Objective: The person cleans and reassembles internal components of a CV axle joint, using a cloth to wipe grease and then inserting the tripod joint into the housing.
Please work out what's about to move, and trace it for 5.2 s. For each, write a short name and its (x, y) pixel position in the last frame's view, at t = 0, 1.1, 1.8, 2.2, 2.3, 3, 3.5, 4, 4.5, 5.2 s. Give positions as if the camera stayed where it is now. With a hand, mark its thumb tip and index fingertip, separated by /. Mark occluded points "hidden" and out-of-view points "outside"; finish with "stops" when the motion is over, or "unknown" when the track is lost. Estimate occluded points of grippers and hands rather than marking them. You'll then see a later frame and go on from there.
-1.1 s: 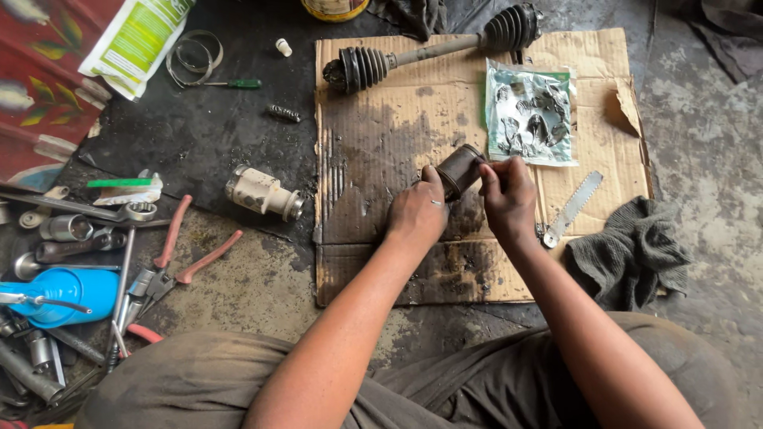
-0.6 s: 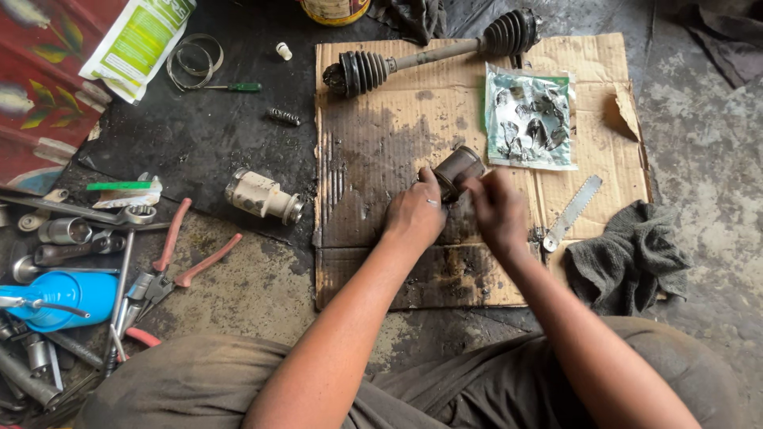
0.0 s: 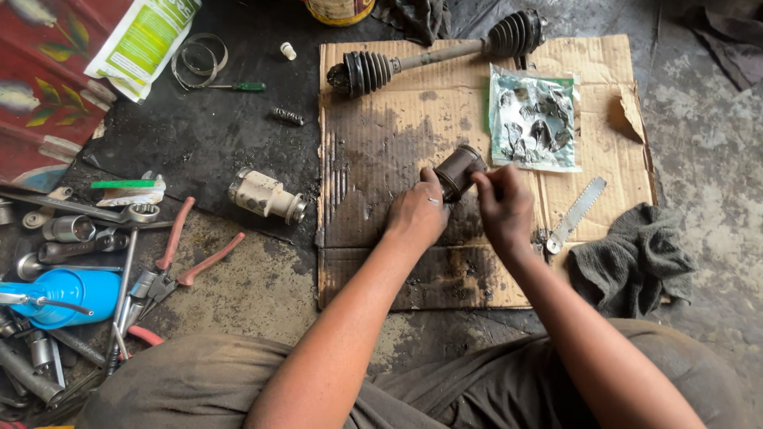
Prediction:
small dark piece of sandpaper: (472, 174) hidden (481, 162) (462, 174) (459, 176) (483, 155) (466, 183) (475, 176) (485, 167) (463, 187)
right hand: (475, 179)/(483, 188) (469, 180)/(477, 191) (486, 166)/(496, 173) (478, 166)/(486, 183) (468, 174)/(479, 191) (485, 167)/(496, 178) (468, 187)/(483, 194) (466, 180)/(482, 192) (480, 178)/(490, 188) (473, 184)/(481, 193)

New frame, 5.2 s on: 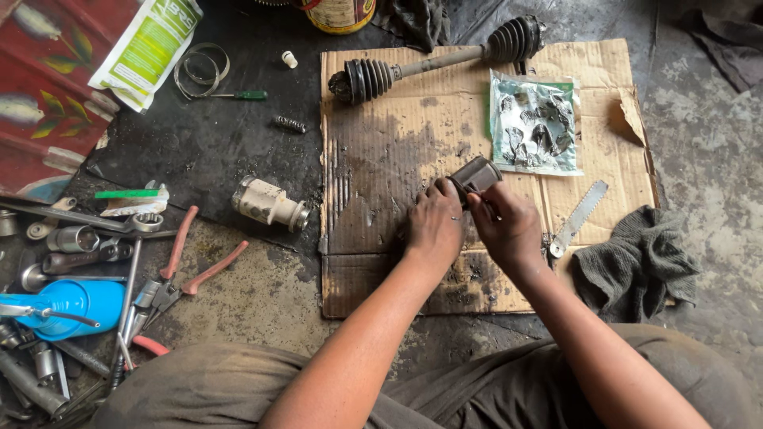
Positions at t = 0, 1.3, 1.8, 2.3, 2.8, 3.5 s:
small dark piece of sandpaper: (469, 191) (492, 166) (491, 170) (492, 165) (493, 161) (510, 161)
left hand: (444, 209)/(438, 176) (441, 211)/(436, 173) (442, 210)/(434, 174) (450, 213)/(437, 180) (458, 197)/(440, 181) (461, 203)/(448, 180)
right hand: (478, 188)/(487, 196) (489, 176)/(501, 196) (487, 179)/(500, 196) (482, 184)/(496, 199) (495, 168)/(508, 180) (514, 167)/(523, 184)

